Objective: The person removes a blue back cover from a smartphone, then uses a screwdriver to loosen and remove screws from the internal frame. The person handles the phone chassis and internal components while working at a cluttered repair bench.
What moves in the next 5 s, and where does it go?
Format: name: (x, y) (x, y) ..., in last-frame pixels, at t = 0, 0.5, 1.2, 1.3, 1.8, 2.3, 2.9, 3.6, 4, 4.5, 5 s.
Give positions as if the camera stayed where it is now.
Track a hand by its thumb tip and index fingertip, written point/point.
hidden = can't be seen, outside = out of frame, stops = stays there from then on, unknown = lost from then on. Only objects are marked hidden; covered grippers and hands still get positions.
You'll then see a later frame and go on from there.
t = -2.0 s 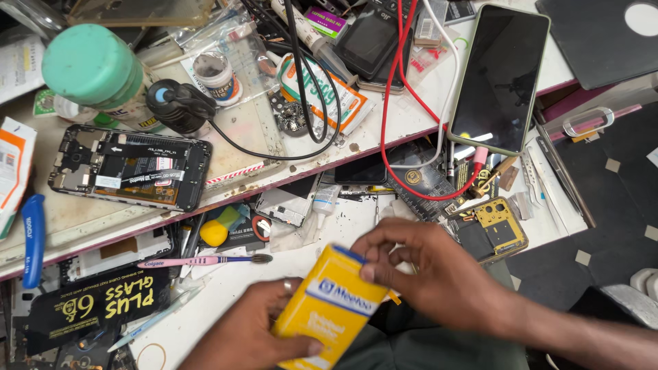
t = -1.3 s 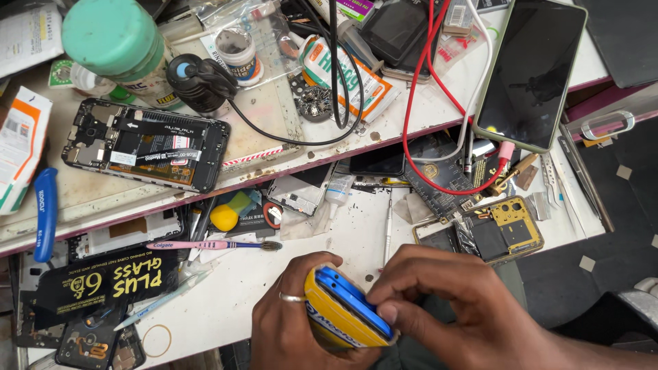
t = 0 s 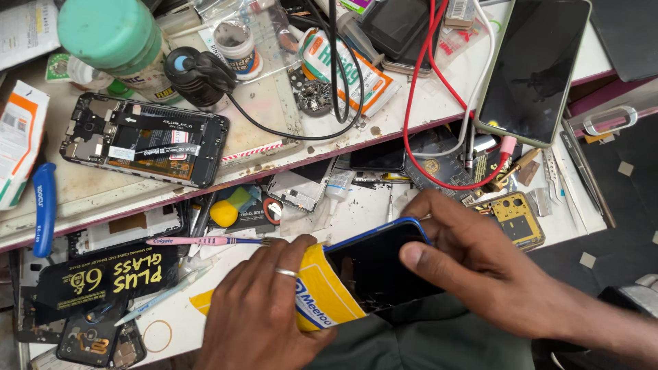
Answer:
yellow Meetoo pouch: (314, 293) (269, 273) (252, 243) (251, 241) (234, 266) stops
smartphone chassis with cracked screen: (375, 269) (384, 216) (353, 247) (350, 258) (361, 307) (325, 289) (320, 285) (351, 277) (353, 279) (351, 277) (343, 279)
blue phone back cover: (378, 229) (383, 175) (352, 238) (350, 254) (361, 305) (325, 289) (320, 285) (351, 277) (353, 279) (351, 277) (343, 279)
brownish flat metal pry blade: (527, 173) (527, 173) (527, 173) (527, 173) (527, 173) (527, 173) (527, 173) (527, 173) (538, 177) (551, 184) (504, 213)
left hand: (328, 316)/(302, 235) (278, 304)/(249, 223) (272, 269)/(236, 197) (274, 265)/(235, 195) outside/(307, 230) (339, 275)/(341, 263) (329, 271)/(327, 229) (368, 293)/(368, 233) (365, 293)/(367, 228) (364, 286)/(369, 235) (362, 287)/(372, 248)
right hand: (408, 250)/(404, 239) (430, 186)/(418, 172) (398, 261)/(382, 233) (393, 277)/(382, 250) (404, 317)/(404, 277) (392, 228)/(386, 209) (443, 294)/(455, 284) (558, 190)/(562, 172) (537, 188)/(541, 172) (545, 184)/(546, 184) (523, 217)/(493, 198)

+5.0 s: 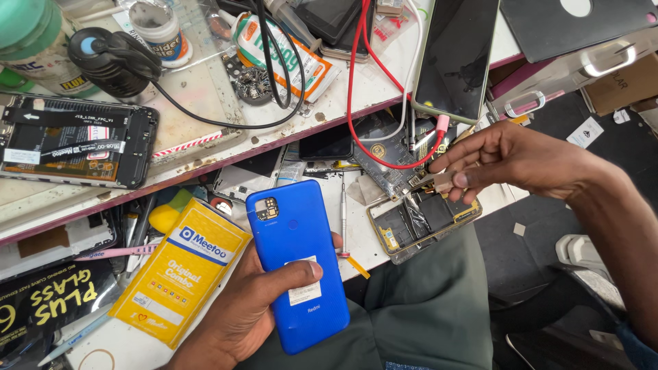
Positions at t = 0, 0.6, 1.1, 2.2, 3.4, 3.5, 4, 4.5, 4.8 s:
smartphone chassis with cracked screen: (298, 265) (300, 269) (298, 267) (327, 286) (315, 282) (308, 283) (306, 291) (289, 299) (283, 293)
blue phone back cover: (298, 265) (300, 269) (298, 267) (327, 286) (315, 282) (308, 283) (306, 291) (289, 299) (283, 293)
brownish flat metal pry blade: (442, 182) (412, 194) (413, 190) (367, 216) hidden hidden (364, 241) (367, 244) (349, 245)
left hand: (317, 270)/(325, 232) (319, 270)/(326, 228) (317, 268)/(320, 221) (354, 292)/(357, 249) (331, 264)/(345, 239) (320, 261)/(337, 234) (288, 258)/(333, 245) (230, 240)/(317, 245) (237, 244)/(302, 237)
right hand: (459, 185)/(433, 171) (418, 188)/(399, 188) (420, 197)/(411, 196) (368, 214)/(364, 206) (543, 124)/(532, 113) (542, 110)/(552, 114) (425, 231)/(399, 208) (358, 226)/(346, 210) (349, 238)/(334, 222)

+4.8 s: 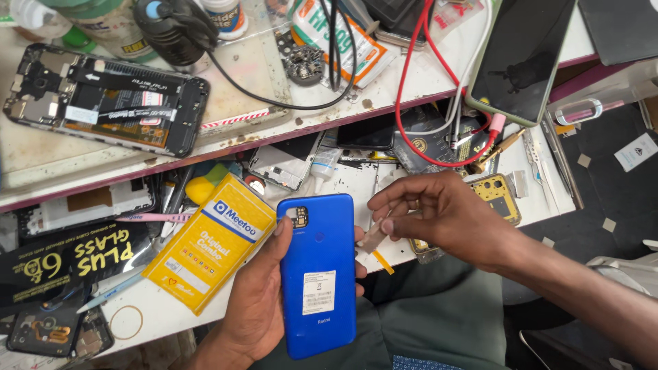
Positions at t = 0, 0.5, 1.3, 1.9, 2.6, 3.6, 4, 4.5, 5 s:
smartphone chassis with cracked screen: (318, 275) (325, 278) (317, 277) (314, 275) (308, 280) (334, 294) (338, 289) (330, 300) (324, 300)
blue phone back cover: (318, 275) (325, 278) (317, 277) (314, 275) (308, 280) (360, 287) (353, 235) (347, 248) (325, 279)
brownish flat metal pry blade: (372, 238) (375, 237) (511, 149) stops
small silver metal pry blade: (517, 183) (517, 183) (517, 183) (521, 175) (529, 185) (364, 252) (370, 242) (374, 249) (375, 274)
left hand: (278, 220)/(340, 223) (299, 229)/(354, 236) (291, 225)/(344, 222) (287, 217)/(344, 220) (261, 213)/(339, 221) (331, 246)/(342, 244) (348, 259)/(344, 248) (355, 275)/(333, 266) (370, 299)/(322, 284)
right hand: (385, 230)/(370, 212) (396, 193)/(386, 198) (545, 143)/(543, 134) (520, 195)/(516, 169) (533, 184)/(544, 172) (374, 253)/(367, 237) (382, 249)/(385, 233) (388, 259)/(392, 242) (382, 281)/(396, 275)

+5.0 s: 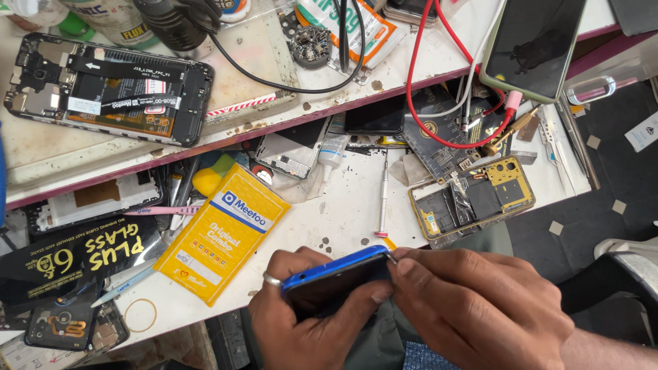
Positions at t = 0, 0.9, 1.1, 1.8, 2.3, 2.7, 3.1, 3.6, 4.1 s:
smartphone chassis with cracked screen: (334, 288) (310, 275) (309, 274) (298, 265) (299, 266) (280, 253) (274, 250) stops
blue phone back cover: (335, 266) (338, 269) (340, 269) (325, 230) (333, 261) (305, 241) (306, 238) (313, 238) (300, 229)
small silver metal pry blade: (392, 258) (363, 278) (361, 277) (360, 280) (354, 270) (363, 278) (362, 284) (356, 280) (354, 279)
left hand: (383, 285)/(332, 272) (320, 233)/(306, 215) (322, 230)/(298, 215) (341, 240)/(278, 219) (314, 230)/(277, 216) (283, 211)/(253, 196) (289, 217)/(248, 199) (297, 212)/(246, 207) (280, 211)/(220, 192)
right hand: (396, 267)/(412, 260) (377, 282)/(376, 277) (373, 288)/(374, 283) (361, 292)/(373, 287) (367, 278)/(373, 271) (371, 293)/(373, 289) (366, 296)/(368, 289) (367, 287)/(371, 286) (363, 292)/(365, 280)

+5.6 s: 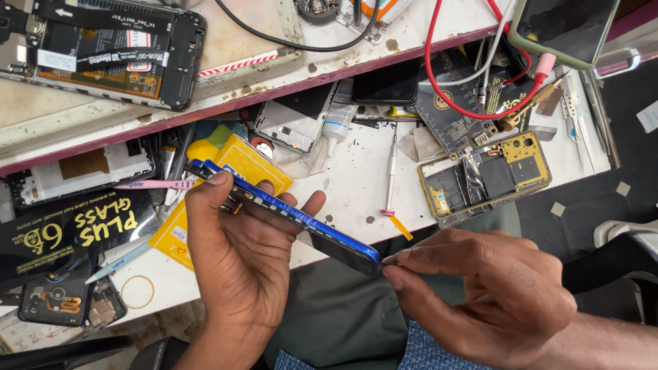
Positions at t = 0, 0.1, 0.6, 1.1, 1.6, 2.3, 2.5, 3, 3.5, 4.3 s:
smartphone chassis with cracked screen: (285, 221) (286, 220) (287, 220) (278, 207) (282, 202) (262, 270) (272, 256) (258, 248) (261, 245) (270, 248)
blue phone back cover: (287, 209) (288, 208) (289, 205) (281, 191) (286, 182) (281, 262) (342, 214) (429, 198) (338, 182) (338, 182)
small silver metal pry blade: (389, 260) (389, 258) (391, 251) (390, 209) (386, 184) hidden hidden hidden hidden (400, 184)
left hand: (217, 174)/(248, 150) (216, 179)/(237, 160) (217, 178)/(237, 156) (214, 191)/(231, 180) (221, 197)/(237, 180) (215, 190)/(266, 165) (213, 167)/(292, 165) (190, 163)/(261, 160) (198, 153)/(269, 153) (218, 157)/(276, 166)
right hand: (396, 274)/(416, 252) (397, 273)/(417, 250) (394, 261)/(418, 243) (388, 213)/(408, 217) (387, 192)/(404, 188) (334, 358)/(340, 270) (371, 259)/(379, 240) (468, 236)/(455, 235) (317, 301)/(329, 244) (406, 195)/(416, 191)

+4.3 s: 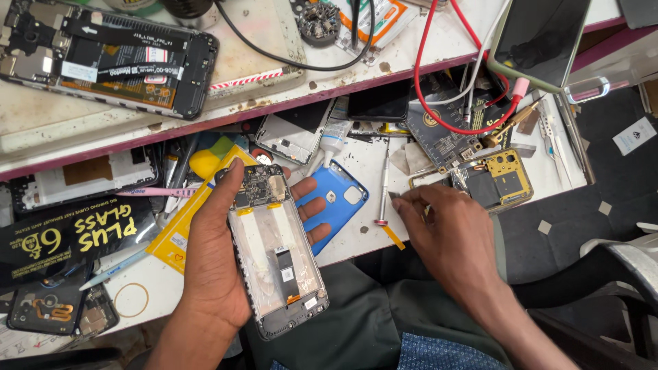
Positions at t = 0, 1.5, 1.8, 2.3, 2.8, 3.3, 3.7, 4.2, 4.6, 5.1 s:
smartphone chassis with cracked screen: (275, 251) (300, 249) (298, 243) (301, 242) (302, 243) (313, 250) (309, 260) (295, 264) (294, 263) (298, 268)
silver screwdriver with red cap: (385, 183) (392, 145) (399, 183) (389, 198) (388, 195) (384, 205) (380, 202) (355, 199) (351, 192) (356, 192)
left hand: (230, 163)/(282, 174) (230, 170)/(331, 161) (230, 164)/(329, 155) (249, 176)/(327, 158) (256, 177)/(326, 159) (266, 174)/(337, 169) (263, 186)/(324, 190) (253, 187)/(305, 196) (250, 188)/(304, 193) (261, 190)/(309, 198)
right hand: (400, 205)/(409, 202) (453, 146)/(437, 88) (461, 193)/(453, 153) (437, 209)/(432, 172) (432, 207)/(433, 164) (396, 212)/(411, 191) (373, 214)/(380, 204) (358, 213)/(357, 198) (346, 207)/(346, 182) (360, 211)/(346, 192)

